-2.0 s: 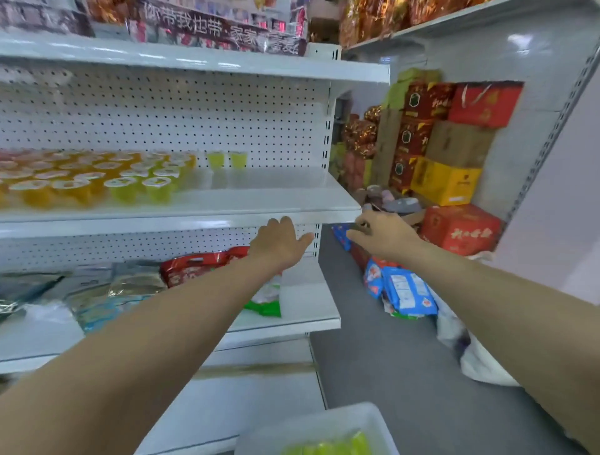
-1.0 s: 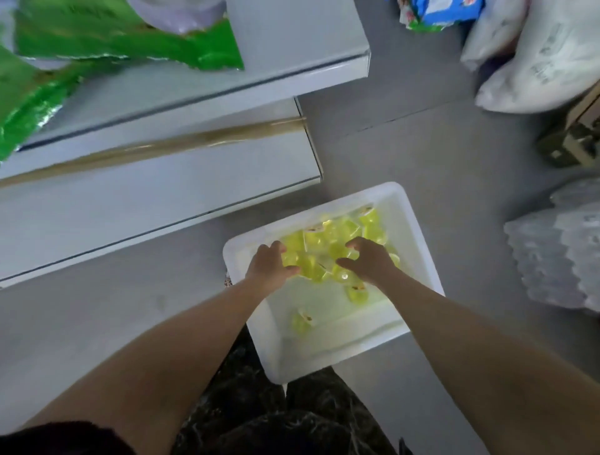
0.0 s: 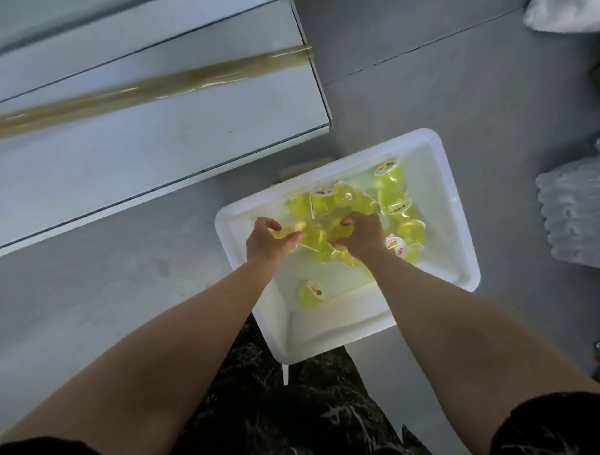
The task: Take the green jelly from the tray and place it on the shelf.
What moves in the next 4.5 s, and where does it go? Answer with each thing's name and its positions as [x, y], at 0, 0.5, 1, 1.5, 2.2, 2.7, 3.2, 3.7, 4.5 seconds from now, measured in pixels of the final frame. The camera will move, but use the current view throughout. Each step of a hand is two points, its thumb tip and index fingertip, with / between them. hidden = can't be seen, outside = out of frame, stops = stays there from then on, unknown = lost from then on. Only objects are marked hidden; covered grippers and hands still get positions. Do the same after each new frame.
green jelly cup: [284, 234] [298, 233] [289, 138] hidden hidden hidden hidden hidden hidden
green jelly cup: [340, 233] [366, 229] hidden hidden hidden hidden hidden hidden hidden
left hand: [301, 233]/[278, 231] [305, 215]/[300, 213] unknown
right hand: [331, 242]/[343, 224] [352, 231]/[358, 216] unknown

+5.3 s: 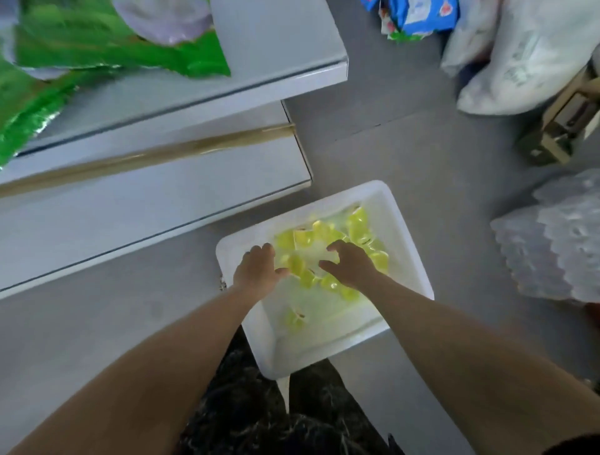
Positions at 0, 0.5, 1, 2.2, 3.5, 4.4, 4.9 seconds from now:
green jelly cup: [293, 264] [294, 266] [294, 272] [176, 37] hidden hidden hidden
green jelly cup: [329, 281] [323, 279] [322, 278] [405, 15] hidden hidden hidden
left hand: [289, 269]/[271, 255] [297, 282]/[298, 254] [298, 286]/[294, 262] [283, 96]/[249, 29] unknown
right hand: [319, 264]/[330, 252] [312, 277]/[327, 268] [306, 280]/[319, 273] outside unknown

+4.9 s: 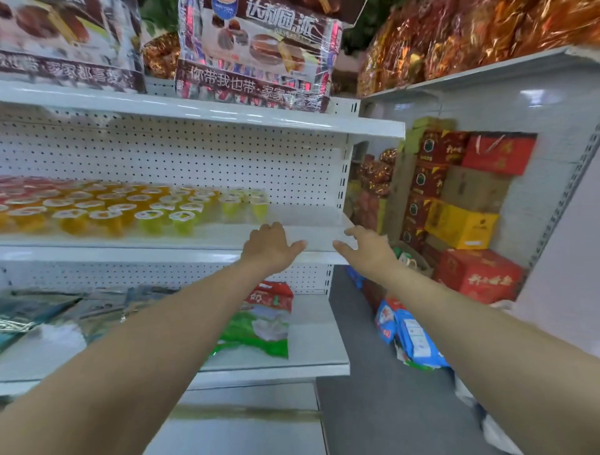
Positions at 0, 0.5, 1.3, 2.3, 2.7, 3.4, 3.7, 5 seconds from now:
green jelly cup: outside outside outside outside outside [223, 247] [215, 212] hidden
green jelly cup: hidden hidden outside outside [329, 446] [279, 235] [260, 215] hidden
left hand: [305, 240]/[278, 232] [316, 351]/[294, 346] outside outside outside [242, 244]/[223, 231] [229, 216]/[213, 202] [278, 210]/[257, 191]
right hand: [334, 241]/[346, 232] [343, 354]/[353, 349] outside outside [315, 437]/[328, 436] [265, 231]/[276, 217] [248, 214]/[260, 201] [309, 213]/[322, 195]

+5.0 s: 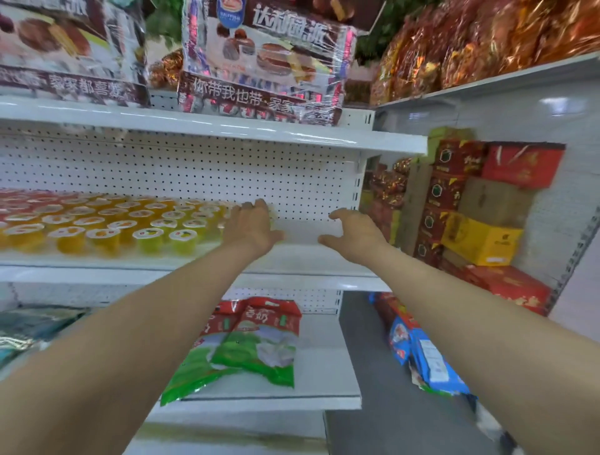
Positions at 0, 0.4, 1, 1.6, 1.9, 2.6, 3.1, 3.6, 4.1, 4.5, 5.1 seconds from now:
green jelly cup: outside outside outside outside outside outside outside [285, 363] [224, 259] [227, 243] [225, 241]
green jelly cup: hidden hidden outside outside outside outside outside [336, 357] [283, 247] [262, 235] [258, 241]
left hand: [283, 231]/[262, 210] [360, 279]/[330, 266] outside outside outside outside outside [296, 357]/[286, 353] [237, 254]/[223, 243] [231, 247]/[226, 229] [230, 248]/[225, 230]
right hand: [318, 235]/[332, 215] [405, 292]/[412, 282] outside outside outside outside outside [333, 347]/[351, 356] [282, 239]/[279, 247] [256, 235]/[268, 232] [253, 247]/[266, 239]

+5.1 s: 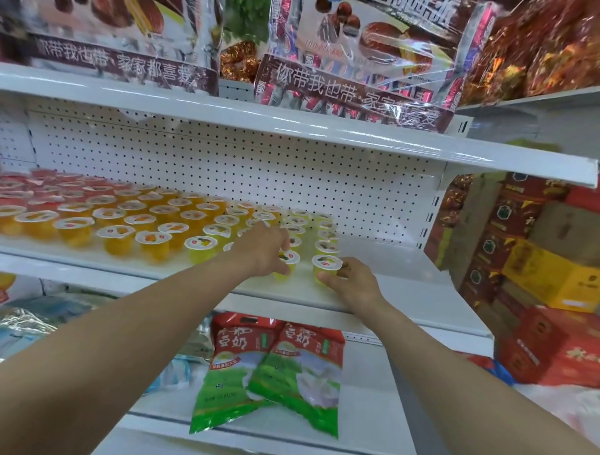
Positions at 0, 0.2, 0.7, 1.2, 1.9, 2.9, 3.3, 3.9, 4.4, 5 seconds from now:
green jelly cup: outside outside outside outside outside outside outside outside [408, 439] [407, 289]
green jelly cup: hidden hidden hidden hidden outside outside outside outside outside [469, 313]
left hand: [291, 272]/[286, 248] [293, 273]/[284, 245] [396, 271]/[362, 248] [505, 419]/[452, 381] outside outside outside outside outside/[407, 419] [418, 302]/[410, 277]
right hand: [317, 273]/[331, 264] [322, 277]/[339, 263] [438, 283]/[456, 256] [552, 423]/[558, 395] outside outside outside outside outside/[467, 451] [451, 310]/[453, 294]

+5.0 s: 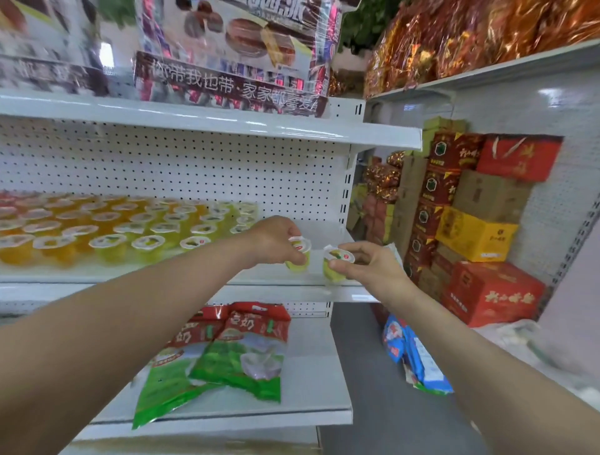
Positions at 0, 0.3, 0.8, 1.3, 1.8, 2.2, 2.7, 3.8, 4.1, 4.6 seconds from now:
green jelly cup: [298, 253] [287, 216] [275, 213] [274, 214] [274, 214] [276, 213] [276, 213] hidden hidden hidden
green jelly cup: [337, 264] [320, 226] [302, 212] [296, 213] [295, 213] [298, 213] [298, 213] hidden hidden hidden
left hand: [304, 262]/[300, 243] [293, 221]/[291, 209] [285, 215]/[275, 202] [286, 215]/[271, 203] [282, 214]/[274, 199] [298, 199]/[284, 185] [366, 243]/[340, 233] outside outside outside
right hand: [330, 265]/[337, 252] [313, 230]/[323, 219] [299, 214]/[309, 203] [291, 212]/[304, 201] [296, 210]/[308, 195] [318, 198]/[327, 184] [384, 247]/[395, 238] outside outside outside

